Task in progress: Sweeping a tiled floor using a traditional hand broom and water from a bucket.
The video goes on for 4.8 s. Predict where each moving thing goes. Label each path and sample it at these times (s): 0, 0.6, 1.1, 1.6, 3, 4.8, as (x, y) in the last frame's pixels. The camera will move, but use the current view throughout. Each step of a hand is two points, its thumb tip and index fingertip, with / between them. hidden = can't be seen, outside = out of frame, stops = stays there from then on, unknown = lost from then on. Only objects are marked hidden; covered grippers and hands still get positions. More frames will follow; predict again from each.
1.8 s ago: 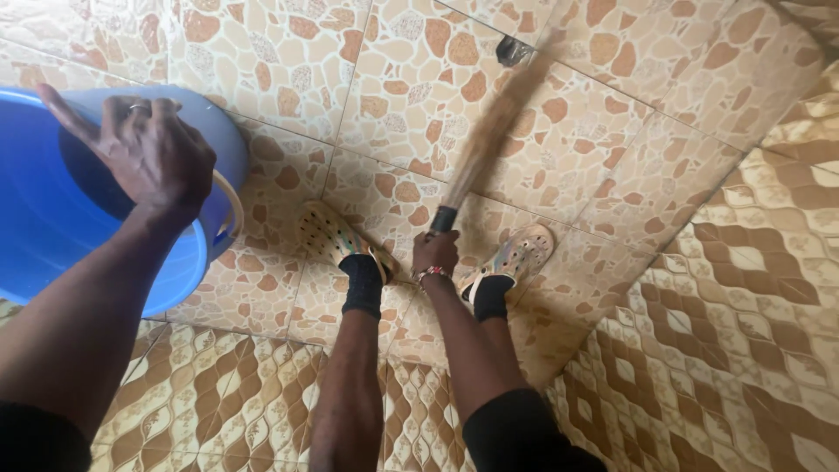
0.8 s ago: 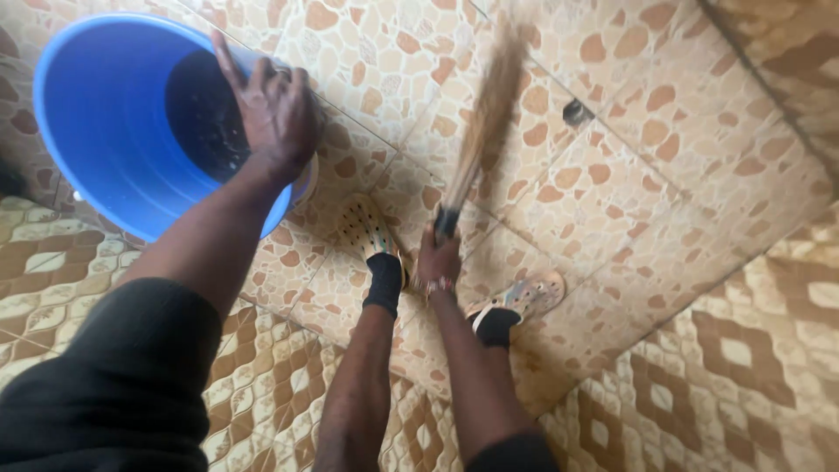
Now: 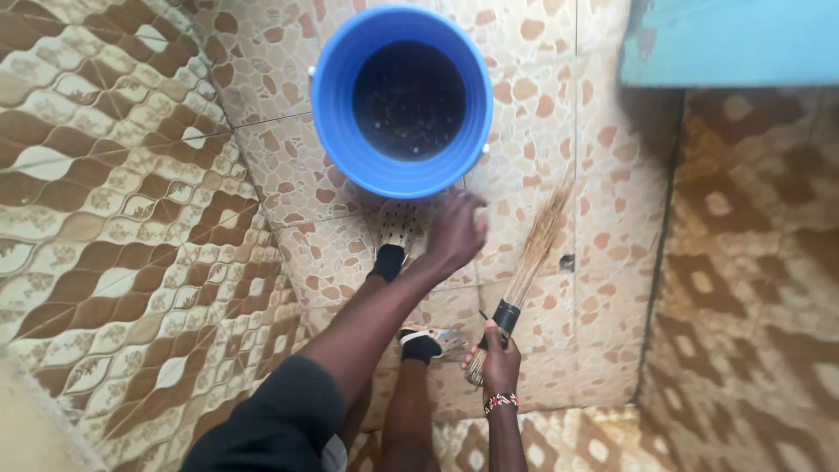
blue plastic bucket: (402, 101) (402, 101) (362, 115) (354, 68) (200, 35) (165, 6)
straw hand broom: (527, 273) (487, 180) (509, 127) (505, 104) outside outside
left hand: (481, 219)/(482, 206) (335, 205)/(324, 205) (352, 168)/(350, 181) (333, 130)/(339, 134) (146, 54)/(120, 43) outside
right hand: (490, 322)/(485, 334) (471, 247)/(468, 265) (499, 211)/(511, 233) (491, 174)/(501, 202) outside (400, 42)/(408, 64)

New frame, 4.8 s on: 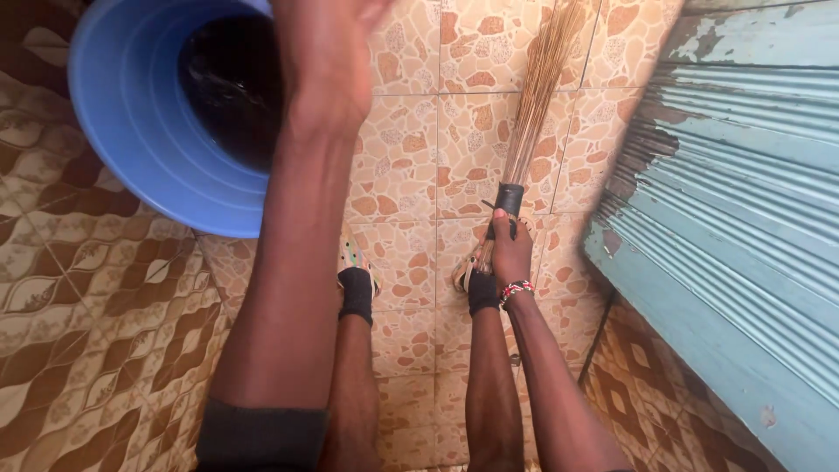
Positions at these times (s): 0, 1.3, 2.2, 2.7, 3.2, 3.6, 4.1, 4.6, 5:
blue plastic bucket: (197, 105) (240, 89) (233, 99) (217, 95) (219, 101) (219, 101) (224, 93) (214, 98) (219, 89)
straw hand broom: (528, 125) (431, 83) (580, 74) (596, 73) (610, 71) (486, 92) (493, 86) (578, 105) (581, 147)
left hand: outside (384, 94)/(380, 77) (372, 91)/(370, 86) (364, 93)/(360, 92) (363, 93)/(360, 92) (362, 97)/(360, 94) (366, 91)/(360, 89) (362, 95)/(359, 92) (363, 88)/(362, 88)
right hand: (500, 208)/(494, 225) (450, 169)/(477, 167) (573, 144)/(586, 157) (588, 141)/(614, 148) (590, 131)/(605, 146) (522, 160)/(545, 155) (481, 153)/(503, 158) (516, 148)/(530, 164) (525, 213)/(542, 224)

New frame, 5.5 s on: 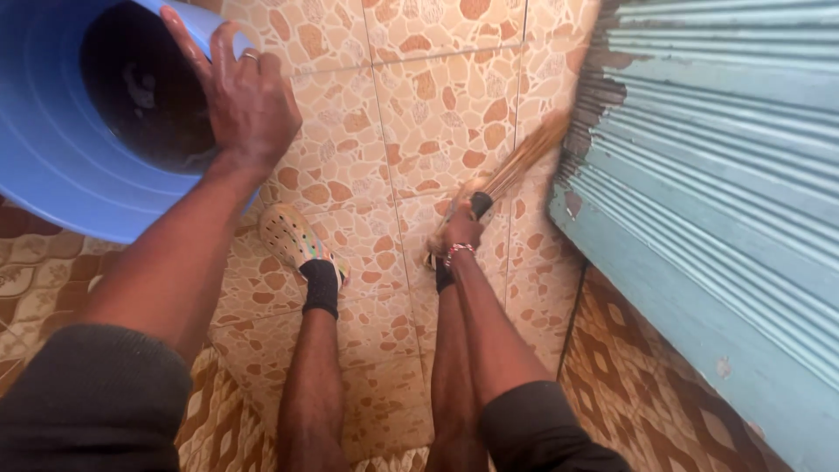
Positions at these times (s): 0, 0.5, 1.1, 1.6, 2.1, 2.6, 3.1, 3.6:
blue plastic bucket: (111, 105) (102, 120) (87, 115) (89, 111) (100, 101) (128, 95) (158, 120) (167, 143)
straw hand broom: (509, 173) (475, 16) (403, 82) (456, 101) (459, 139) (353, 154) (390, 143) (398, 183)
left hand: (259, 86)/(260, 80) (267, 96)/(266, 91) (268, 91)/(267, 86) (262, 83)/(262, 74) (270, 88)/(248, 22) (238, 199)/(229, 189) (242, 175)/(243, 178) (237, 175)/(243, 182)
right hand: (470, 198)/(464, 221) (457, 38)/(484, 52) (423, 157)/(451, 154) (443, 177)/(470, 187) (446, 220)/(471, 226) (400, 225)/(430, 217) (405, 235)/(438, 226) (425, 269)/(452, 268)

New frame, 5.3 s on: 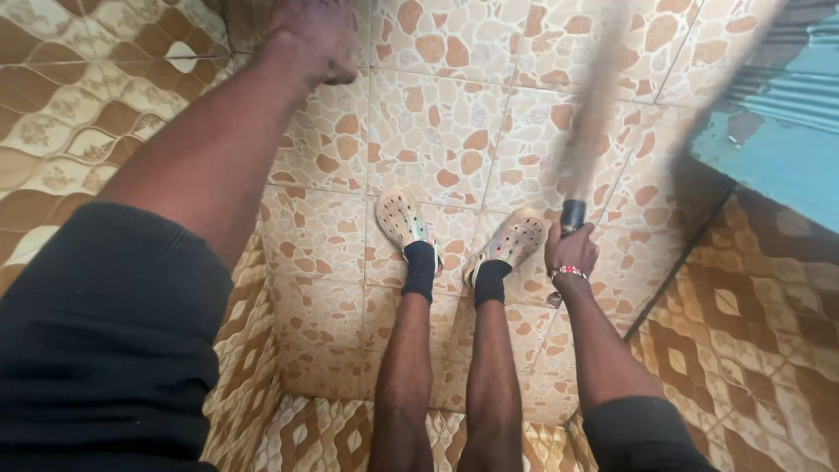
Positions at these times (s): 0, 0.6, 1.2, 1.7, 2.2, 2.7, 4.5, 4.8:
straw hand broom: (587, 144) (600, 138) (541, 135) (622, 155) (609, 180) (620, 103) (435, 194) (395, 190)
left hand: (340, 71)/(332, 18) (345, 70)/(331, 37) (341, 58)/(334, 42) (345, 56)/(331, 36) (341, 59)/(322, 35) (333, 57)/(309, 46) (364, 24)/(357, 34) (359, 194)/(330, 185)
right hand: (552, 225)/(576, 233) (545, 206)/(567, 218) (498, 207)/(520, 219) (557, 208)/(567, 229) (569, 179)/(546, 196) (578, 148)/(592, 174) (480, 248)/(506, 239) (456, 242)/(481, 226)

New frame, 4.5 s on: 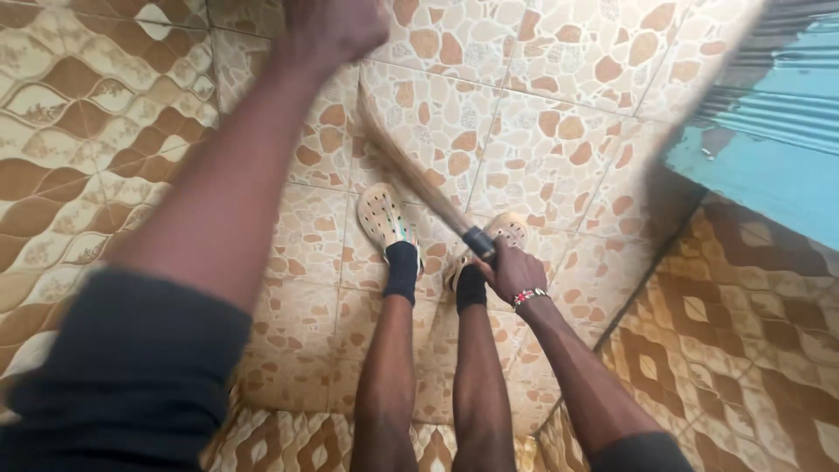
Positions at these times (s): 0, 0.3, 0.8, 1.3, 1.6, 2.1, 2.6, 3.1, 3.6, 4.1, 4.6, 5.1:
straw hand broom: (430, 194) (390, 189) (376, 132) (339, 131) (418, 138) (514, 176) (597, 148) (628, 94) outside (548, 21) outside (588, 12)
left hand: (370, 12)/(361, 22) (353, 191)/(321, 181) (342, 320)/(330, 316) (352, 309)/(343, 305) (347, 310)/(339, 306) (361, 287)/(353, 282) (413, 210)/(404, 208) outside outside outside outside outside
right hand: (475, 250)/(500, 242) (452, 244)/(477, 228) (405, 217)/(433, 210) (369, 207)/(404, 200) (420, 228)/(453, 232) (547, 249)/(579, 251) (591, 243)/(609, 257) (625, 190)/(623, 224) (570, 96)/(548, 130) (523, 124)/(501, 153) (529, 99)/(503, 130) (545, 111)/(519, 142)

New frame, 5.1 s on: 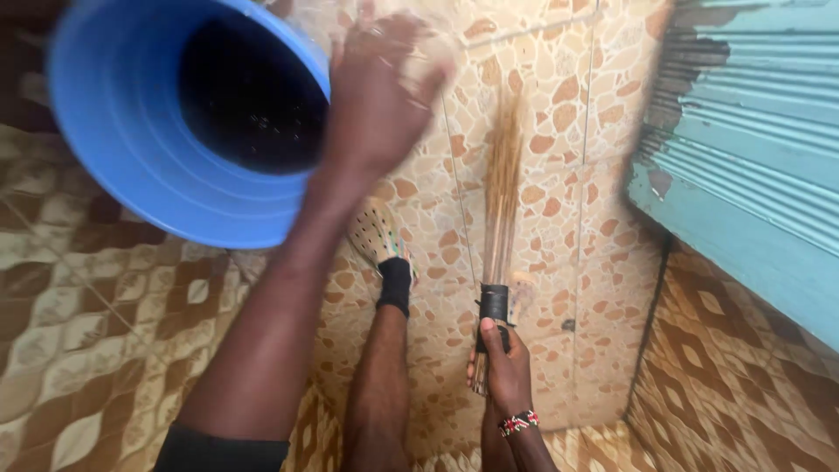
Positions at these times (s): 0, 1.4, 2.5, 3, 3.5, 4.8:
blue plastic bucket: (199, 115) (281, 130) (247, 164) (213, 166) (178, 169) (175, 90)
straw hand broom: (499, 233) (580, 134) (565, 138) (559, 169) (522, 210) (599, 6)
left hand: (415, 62)/(404, 23) (367, 113)/(354, 94) (378, 95)/(360, 97) unknown
right hand: (488, 321)/(480, 334) (545, 221)/(563, 227) (534, 213)/(557, 220) (544, 241)/(567, 247) (463, 226)/(445, 241) (574, 20)/(609, 25)

